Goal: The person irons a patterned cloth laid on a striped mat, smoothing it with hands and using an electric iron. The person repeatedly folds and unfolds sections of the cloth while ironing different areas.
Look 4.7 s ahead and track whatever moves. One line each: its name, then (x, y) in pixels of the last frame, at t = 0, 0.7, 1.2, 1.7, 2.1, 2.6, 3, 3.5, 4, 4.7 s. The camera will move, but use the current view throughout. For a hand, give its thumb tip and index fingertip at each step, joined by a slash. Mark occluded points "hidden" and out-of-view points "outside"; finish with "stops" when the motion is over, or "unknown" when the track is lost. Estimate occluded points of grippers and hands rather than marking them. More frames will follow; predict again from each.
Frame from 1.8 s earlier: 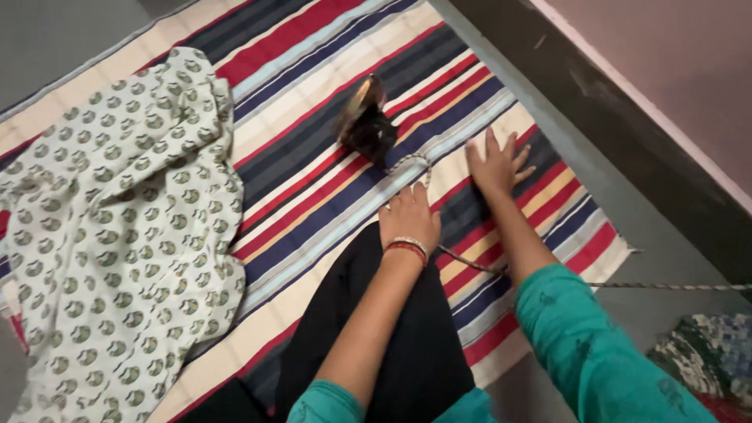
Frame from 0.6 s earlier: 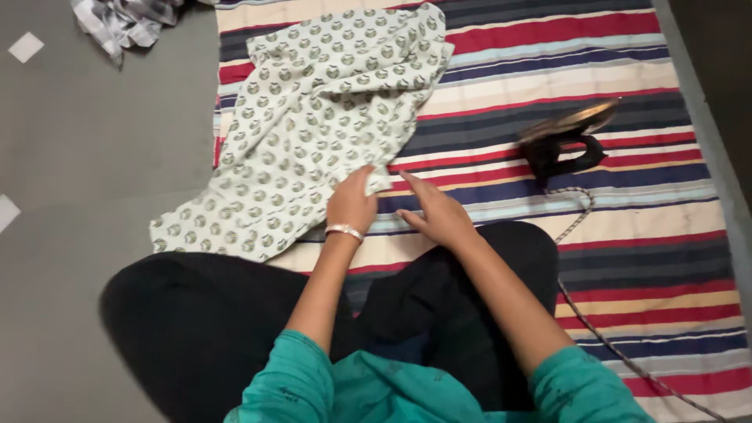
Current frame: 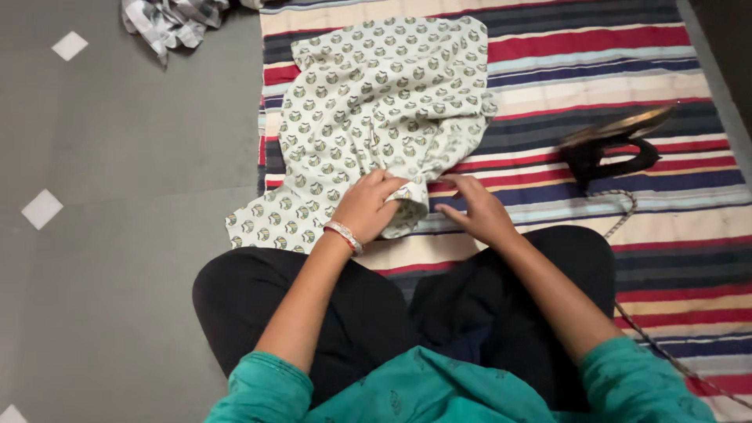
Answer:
white shirt with green pattern: (370, 127) (356, 132) (354, 118) (356, 109) (361, 106) (354, 104) (364, 114) (360, 117) (356, 116) (348, 117)
left hand: (395, 201)/(405, 182) (412, 226)/(397, 208) (409, 195)/(370, 184) (372, 161)/(362, 145) (301, 135)/(307, 117) (311, 148)/(295, 123) (306, 152)/(284, 127) (335, 155)/(332, 143) (349, 162)/(348, 154) (401, 201)/(398, 170)
right hand: (438, 210)/(445, 177) (435, 192)/(434, 176) (423, 186)/(422, 160) (434, 170)/(446, 144) (424, 178)/(438, 148) (430, 174)/(441, 161) (535, 139)/(519, 124) (424, 183)/(428, 163) (414, 181)/(417, 165) (418, 187)/(416, 176)

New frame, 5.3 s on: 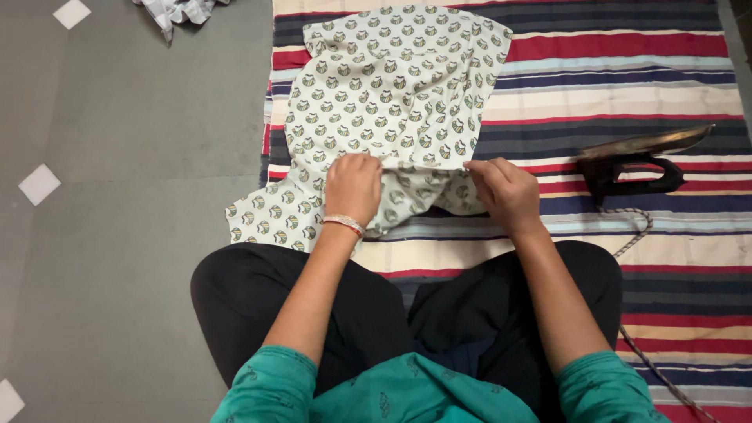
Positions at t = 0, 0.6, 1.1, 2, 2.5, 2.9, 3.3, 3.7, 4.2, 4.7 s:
white shirt with green pattern: (385, 120) (377, 122) outside (342, 109) (332, 107) (335, 102) (331, 99) (342, 116) (345, 113) (340, 121)
left hand: (379, 171)/(378, 167) (422, 176)/(422, 175) (283, 67)/(273, 49) (359, 208)/(364, 198) (380, 158)/(388, 148) (410, 127)/(409, 118) (378, 110)/(370, 103) (342, 169)/(304, 150) (362, 173)/(348, 177) (312, 207)/(309, 204)
right hand: (472, 172)/(471, 164) (563, 126)/(558, 119) (458, 69)/(454, 45) (478, 162)/(492, 161) (458, 149)/(463, 145) (451, 155)/(456, 133) (461, 156)/(479, 126) (474, 150)/(484, 133) (481, 151)/(477, 150) (480, 164)/(490, 141)

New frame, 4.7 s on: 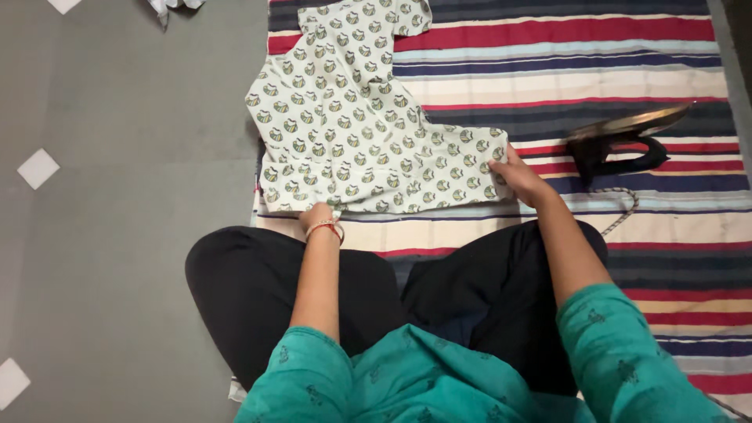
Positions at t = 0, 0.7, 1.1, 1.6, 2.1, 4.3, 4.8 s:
black electric iron: (620, 141) (620, 141) (620, 141) (620, 141) (620, 141) (462, 183) (466, 169)
left hand: (319, 206)/(315, 202) (453, 191)/(433, 155) (437, 192)/(416, 164) (450, 185)/(442, 144) (447, 219)/(439, 182) unknown
right hand: (490, 162)/(501, 138) (472, 156)/(485, 143) (483, 147)/(491, 124) (468, 208)/(463, 142) (501, 206)/(511, 190) (450, 186)/(450, 172) (438, 174)/(459, 167)

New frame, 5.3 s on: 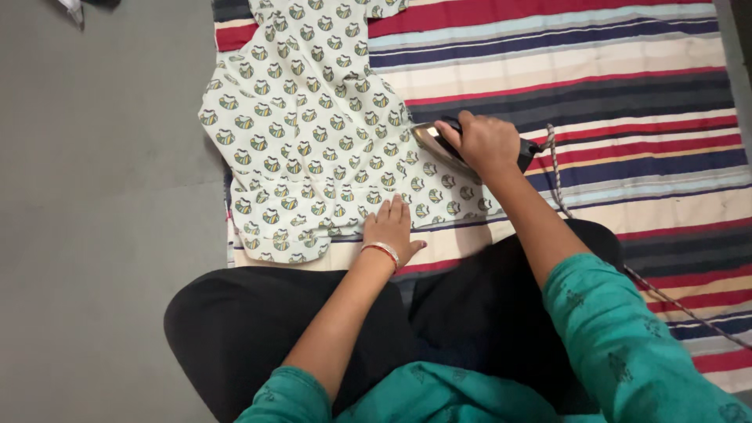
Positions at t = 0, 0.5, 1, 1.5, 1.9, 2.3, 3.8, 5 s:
black electric iron: (470, 146) (509, 156) (494, 197) (465, 165) (460, 202) (460, 198) (486, 145) (473, 158)
left hand: (425, 245)/(403, 202) (422, 244)/(407, 203) (412, 237)/(402, 212) (405, 223)/(399, 207) (390, 201)/(382, 192) (391, 202)/(384, 190) (436, 239)/(408, 208) (422, 241)/(403, 227)
right hand: (437, 126)/(467, 132) (478, 139)/(503, 142) (461, 213)/(481, 197) (431, 148)/(460, 156) (427, 204)/(454, 200) (428, 209)/(452, 196) (454, 122)/(482, 128) (443, 141)/(472, 148)

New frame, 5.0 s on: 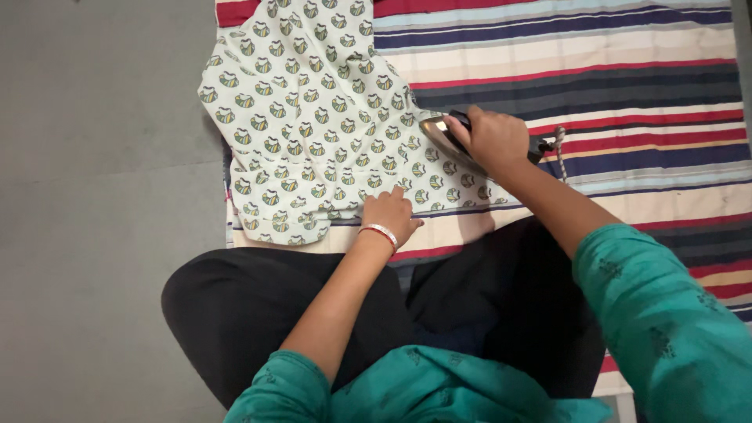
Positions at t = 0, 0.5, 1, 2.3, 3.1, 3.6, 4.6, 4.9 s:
black electric iron: (476, 141) (461, 183) (464, 196) (503, 139) (485, 156) (466, 184) (471, 180) (467, 157)
left hand: (422, 224)/(403, 211) (405, 194)/(394, 186) (392, 184)/(390, 177) (416, 210)/(405, 195) (404, 206)/(399, 194) (397, 193)/(396, 170) (397, 191)/(396, 170) (404, 190)/(395, 170)
right hand: (446, 123)/(475, 131) (429, 175)/(456, 173) (431, 213)/(455, 198) (474, 112)/(500, 123) (466, 155)/(483, 140) (447, 188)/(465, 173) (453, 204)/(462, 184) (448, 161)/(466, 148)

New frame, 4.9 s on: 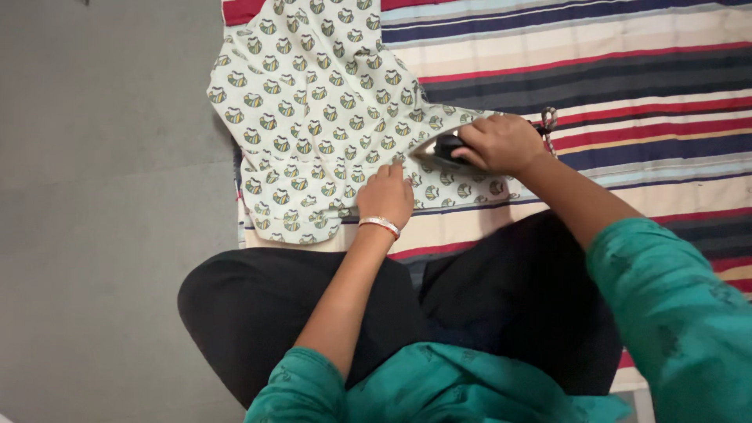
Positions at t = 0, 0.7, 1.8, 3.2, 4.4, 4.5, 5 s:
black electric iron: (472, 148) (509, 127) (488, 149) (460, 148) (490, 164) (483, 156) (440, 157)
left hand: (407, 183)/(399, 163) (423, 204)/(416, 185) (426, 205)/(409, 204) (418, 188)/(422, 178) (426, 197)/(420, 195) (424, 195)/(421, 183) (409, 180)/(401, 145)
right hand: (453, 153)/(471, 139) (492, 106)/(514, 105) (467, 127)/(482, 129) (460, 112)/(464, 128) (502, 128)/(499, 147) (495, 119)/(491, 137) (439, 119)/(447, 137)

